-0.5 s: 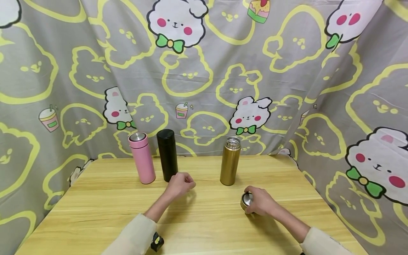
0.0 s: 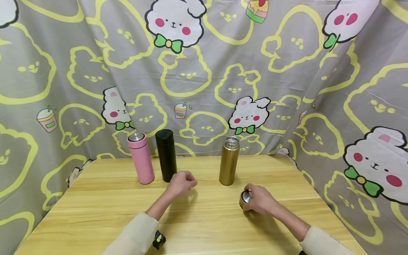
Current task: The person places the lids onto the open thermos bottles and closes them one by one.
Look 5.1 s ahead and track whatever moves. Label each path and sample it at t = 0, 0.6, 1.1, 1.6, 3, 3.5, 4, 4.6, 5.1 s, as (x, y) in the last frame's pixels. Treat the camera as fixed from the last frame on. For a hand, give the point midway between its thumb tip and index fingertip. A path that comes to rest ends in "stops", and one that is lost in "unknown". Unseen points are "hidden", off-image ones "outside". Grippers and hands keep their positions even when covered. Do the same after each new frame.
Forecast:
gold thermos bottle: (229, 162) (229, 162) (229, 162) (229, 162) (205, 178) stops
gold thermos lid with silver top: (247, 199) (249, 195) (248, 195) (246, 196) (242, 197) (243, 196) (241, 191) (233, 163) (224, 146)
left hand: (196, 184) (221, 161) (231, 155) (231, 159) (208, 177) (205, 180) stops
right hand: (245, 201) (248, 197) (247, 198) (245, 199) (241, 199) (242, 199) (239, 192) (231, 165) (222, 146)

